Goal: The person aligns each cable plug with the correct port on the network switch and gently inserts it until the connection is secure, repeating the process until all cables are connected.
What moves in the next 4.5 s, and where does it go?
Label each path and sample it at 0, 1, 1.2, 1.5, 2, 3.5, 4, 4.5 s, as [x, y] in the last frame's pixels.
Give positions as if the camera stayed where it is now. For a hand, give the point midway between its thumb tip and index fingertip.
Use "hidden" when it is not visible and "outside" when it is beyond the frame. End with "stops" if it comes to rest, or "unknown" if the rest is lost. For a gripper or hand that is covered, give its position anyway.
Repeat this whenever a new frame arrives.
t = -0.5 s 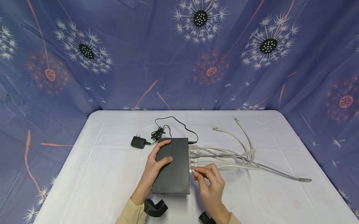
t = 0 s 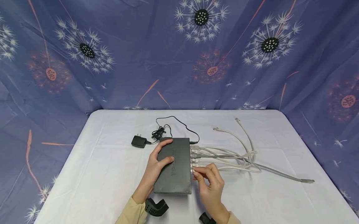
dark gray network switch: [174, 166] [172, 168] [172, 169] [171, 170] [168, 173] [163, 177] stops
white ethernet cable: [228, 167] [229, 170] [205, 178] stops
left hand: [176, 149] [174, 152] [174, 153] [173, 154] [170, 157] [166, 162] stops
right hand: [197, 170] [201, 170] [201, 166] [210, 164] [211, 168] [209, 174] [213, 172] [213, 172]

